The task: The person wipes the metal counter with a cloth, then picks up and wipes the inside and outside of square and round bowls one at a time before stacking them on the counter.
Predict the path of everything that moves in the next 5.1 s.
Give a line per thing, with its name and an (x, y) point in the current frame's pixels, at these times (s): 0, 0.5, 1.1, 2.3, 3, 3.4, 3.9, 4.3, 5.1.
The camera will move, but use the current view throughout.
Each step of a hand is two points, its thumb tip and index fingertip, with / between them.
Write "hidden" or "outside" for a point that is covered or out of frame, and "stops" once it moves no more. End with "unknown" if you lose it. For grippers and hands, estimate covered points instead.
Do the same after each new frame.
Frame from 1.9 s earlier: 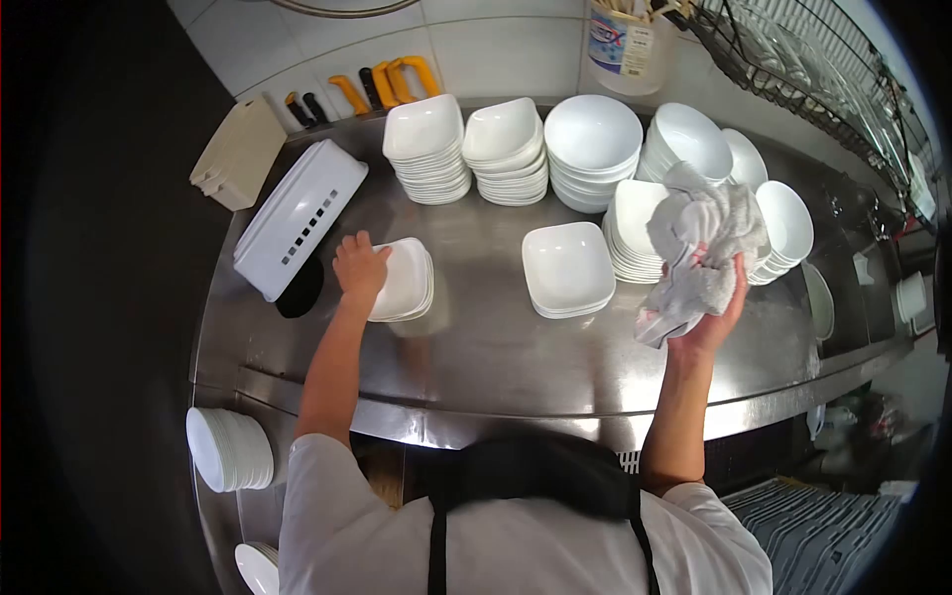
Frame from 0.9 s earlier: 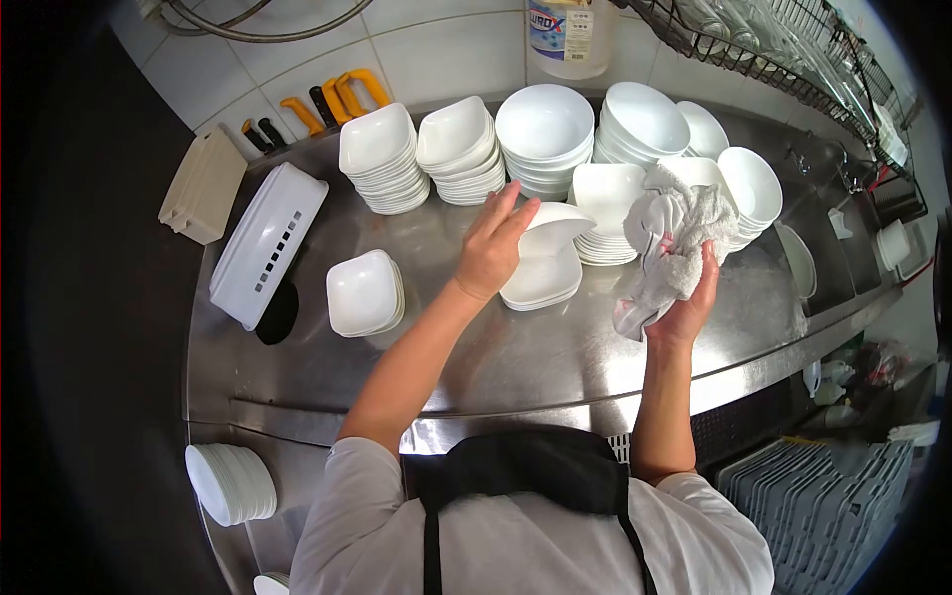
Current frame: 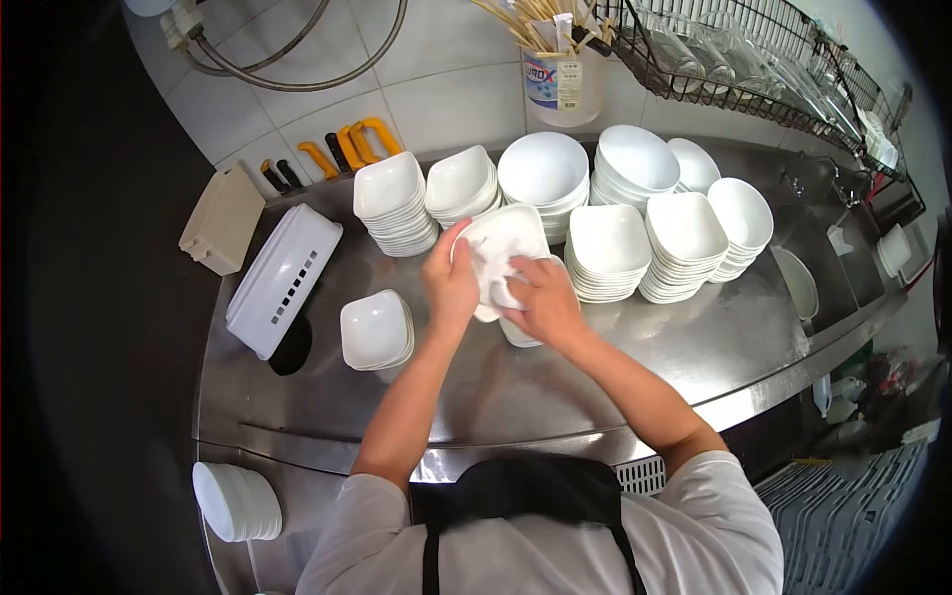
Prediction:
white cloth: (498, 271) (523, 256) (561, 201) (610, 258) (485, 312) (430, 343) (485, 345) (662, 334) (590, 227)
white square bowl: (503, 250) (466, 256) (475, 255) (374, 326) (380, 338) (383, 341) stops
white square bowl: (521, 297) (521, 297) (521, 297) (521, 297) (521, 297) (521, 297) (521, 297) (534, 291) (526, 258)
stack of white square bowls: (379, 333) (379, 333) (379, 333) (379, 333) (382, 345) (383, 347) stops
left hand: (462, 237)/(468, 219) (460, 248)/(463, 240) (434, 250)/(434, 250) (356, 329)/(333, 328) (365, 321)/(357, 314) (356, 335)/(364, 331) (421, 304)/(410, 293) (501, 271)/(496, 260) (490, 234)/(493, 212)
right hand: (511, 305)/(509, 282) (505, 282)/(512, 248) (514, 258)/(533, 232) (633, 251)/(621, 240) (472, 323)/(474, 307) (409, 355)/(416, 345) (495, 347)/(493, 325) (687, 345)/(666, 323) (567, 256)/(576, 242)

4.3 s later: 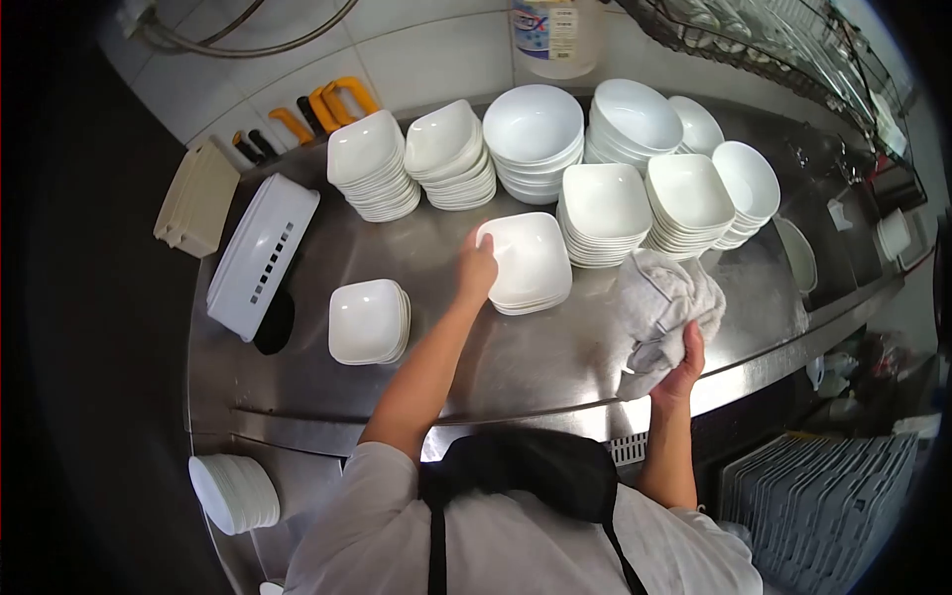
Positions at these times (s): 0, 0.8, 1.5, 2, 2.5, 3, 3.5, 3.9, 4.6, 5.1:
white cloth: (665, 309) (588, 190) (468, 161) (418, 229) (567, 179) (428, 338) (565, 332) (651, 353) (663, 347) (499, 272)
white square bowl: (525, 259) (514, 237) (464, 267) (401, 244) (417, 260) (320, 278) (357, 332) (358, 353) stops
white square bowl: hidden (512, 313) (512, 313) (512, 313) (512, 313) (512, 313) (512, 313) (541, 284) (610, 306) (525, 334)
left hand: (488, 235)/(483, 223) (474, 198)/(477, 173) (422, 215)/(428, 203) (469, 243)/(464, 222) (405, 244)/(410, 243) (327, 285)/(330, 283) (343, 336)/(321, 330) (493, 248)/(473, 243) (504, 226)/(518, 203) (458, 230)/(461, 208)
right hand: (692, 323)/(669, 297) (561, 222)/(571, 206) (494, 202)/(496, 173) (462, 274)/(452, 222) (493, 218)/(517, 197) (420, 352)/(427, 324) (566, 330)/(570, 304) (658, 352)/(655, 330) (655, 348)/(660, 324) (518, 301)/(520, 266)

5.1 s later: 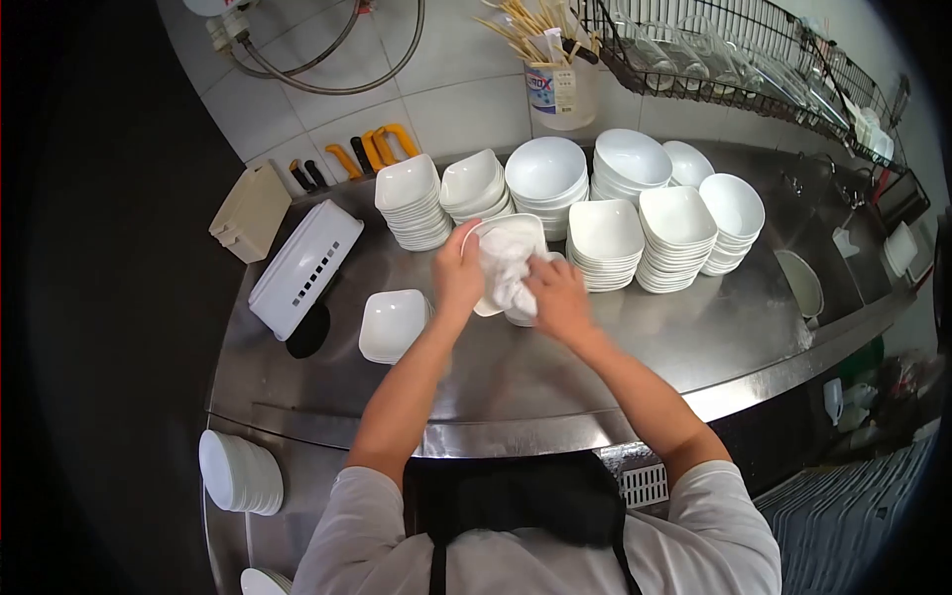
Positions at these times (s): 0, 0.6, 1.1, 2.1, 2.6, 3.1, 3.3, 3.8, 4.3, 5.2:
white cloth: (510, 275) (498, 279) (525, 279) (485, 287) (481, 319) (580, 293) (621, 279) (556, 290) (587, 327) (642, 343)
white square bowl: (509, 253) (511, 253) (465, 266) (414, 296) (403, 279) (390, 320) stops
white square bowl: (537, 285) (537, 285) (537, 285) (537, 285) (537, 285) (537, 285) (537, 285) (537, 285) (537, 285) (525, 236)
left hand: (478, 236)/(481, 221) (469, 248)/(474, 237) (482, 265)/(486, 251) (472, 298)/(473, 283) (396, 277)/(393, 277) (363, 309)/(352, 314) (425, 292)/(408, 278) (561, 291)/(556, 271) (537, 297)/(544, 296) (492, 235)/(493, 212)
right hand: (525, 301)/(527, 271) (517, 312)/(507, 279) (508, 300)/(516, 261) (452, 340)/(462, 295) (477, 312)/(471, 309) (613, 281)/(596, 265) (666, 283)/(639, 255) (600, 293)/(613, 278) (584, 335)/(597, 314) (658, 332)/(657, 320)

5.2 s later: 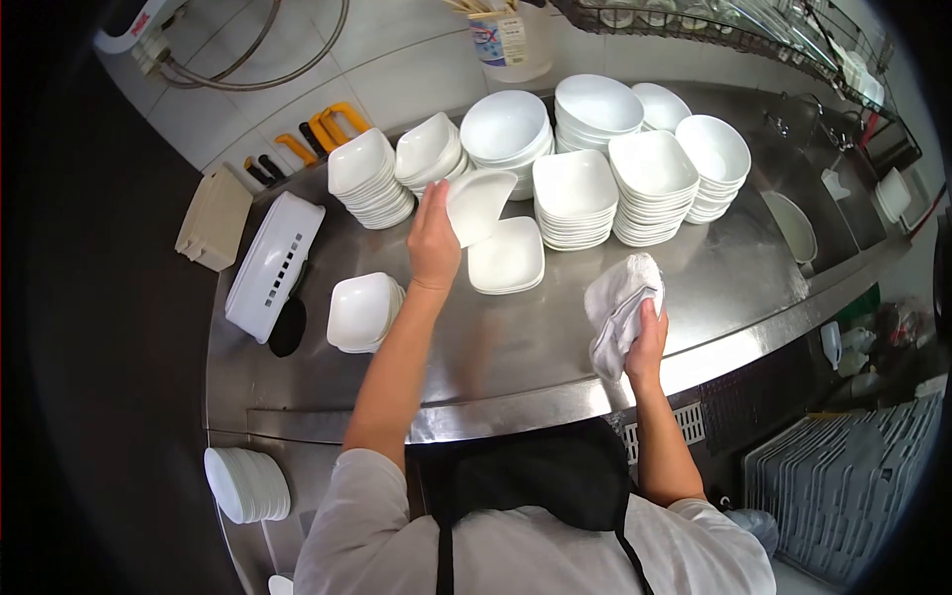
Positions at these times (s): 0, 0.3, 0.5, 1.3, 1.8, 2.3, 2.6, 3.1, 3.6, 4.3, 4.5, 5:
white cloth: (622, 309) (500, 209) (480, 244) (439, 285) (451, 332) (504, 305) (550, 293) (619, 307) (481, 215) (453, 195) (478, 272) (460, 344)
white square bowl: (478, 205) (524, 235) (476, 256) (420, 259) (377, 276) (353, 309) stops
white square bowl: (506, 256) (506, 256) (506, 256) (506, 256) (506, 256) (506, 256) (498, 254) (496, 241) (503, 226) (465, 284) (422, 261) (402, 273)
left hand: (443, 207)/(441, 183) (468, 234)/(459, 211) (444, 242)/(436, 219) (433, 266)/(422, 252) (350, 266)/(337, 271) (344, 288)/(324, 272) (478, 260)/(451, 245) (469, 223)/(464, 209) (454, 223)/(453, 198) (443, 258)/(437, 247) (425, 251)/(417, 241) (373, 253)/(359, 262)
right hand: (639, 297)/(637, 282) (512, 240)/(518, 216) (500, 263)/(491, 245) (452, 285)/(443, 260) (458, 300)/(443, 302) (523, 273)/(507, 269) (581, 265)/(555, 261) (641, 290)/(626, 280) (486, 245)/(488, 229) (470, 221)/(461, 224) (467, 281)/(456, 261) (470, 274)/(452, 274)

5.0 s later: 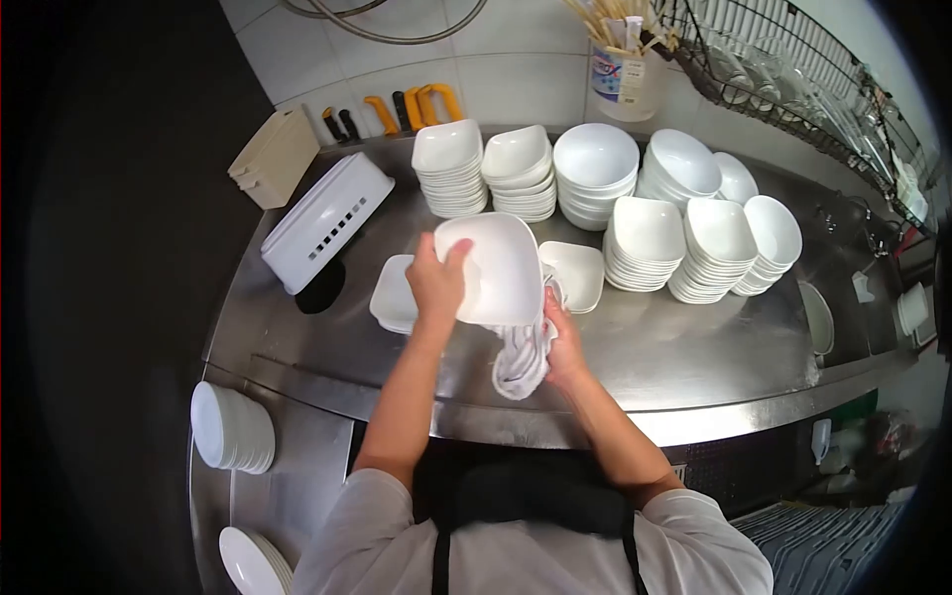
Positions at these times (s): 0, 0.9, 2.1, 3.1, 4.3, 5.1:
white cloth: (525, 351) (622, 333) (553, 250) (539, 231) (623, 300) (662, 325)
white square bowl: (489, 268) (411, 280) (411, 280) (411, 280) hidden hidden
white square bowl: (574, 275) (569, 271) (560, 236) (537, 243) (408, 277) (408, 277)
white square bowl: hidden hidden hidden hidden (570, 266) (569, 221)
left hand: (464, 240)/(443, 244) (542, 264)/(525, 248) (540, 221)/(542, 200) (532, 255)/(525, 231) (461, 243)/(442, 217) (534, 224)/(547, 206)
right hand: (556, 287)/(532, 283) (656, 311)/(632, 302) (561, 258)/(566, 242) (548, 246)/(547, 227) (653, 282)/(631, 270) (691, 315)/(675, 303)

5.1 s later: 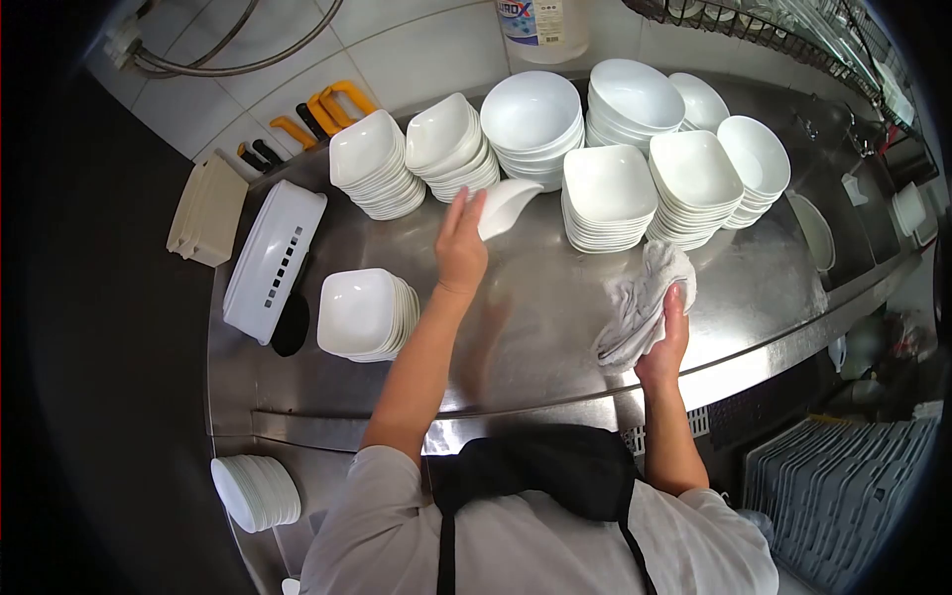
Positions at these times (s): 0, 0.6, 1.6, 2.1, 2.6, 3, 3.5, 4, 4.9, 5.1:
white cloth: (644, 302) (497, 246) (496, 252) (501, 331) (446, 334) (411, 319) (403, 325) (456, 339) (679, 357) (680, 361)
white square bowl: (506, 207) (481, 254) (494, 258) (340, 288) (355, 307) (355, 309) (342, 330) (352, 334) stops
stack of white square bowls: (367, 315) (367, 315) (367, 315) (367, 315) (364, 317) (365, 320) (352, 334) (368, 336) stops
tall stack of white square bowls: (375, 164) (375, 164) (375, 164) (375, 164) (375, 164) (375, 164) (375, 164) (375, 164) (378, 174) (380, 191)
left hand: (469, 217)/(479, 192) (452, 232)/(455, 213) (479, 253)/(465, 229) (311, 269)/(301, 273) (325, 287)/(342, 284) (330, 298)/(350, 292) (309, 332)/(324, 317) (306, 186)/(304, 181) (343, 135)/(368, 143) (343, 151)/(369, 158)
right hand: (676, 288)/(656, 271) (520, 271)/(510, 255) (492, 276)/(486, 246) (507, 309)/(491, 291) (443, 302)/(438, 299) (376, 321)/(400, 295) (383, 323)/(400, 317) (466, 321)/(462, 319) (732, 355)/(699, 333) (732, 358)/(697, 334)

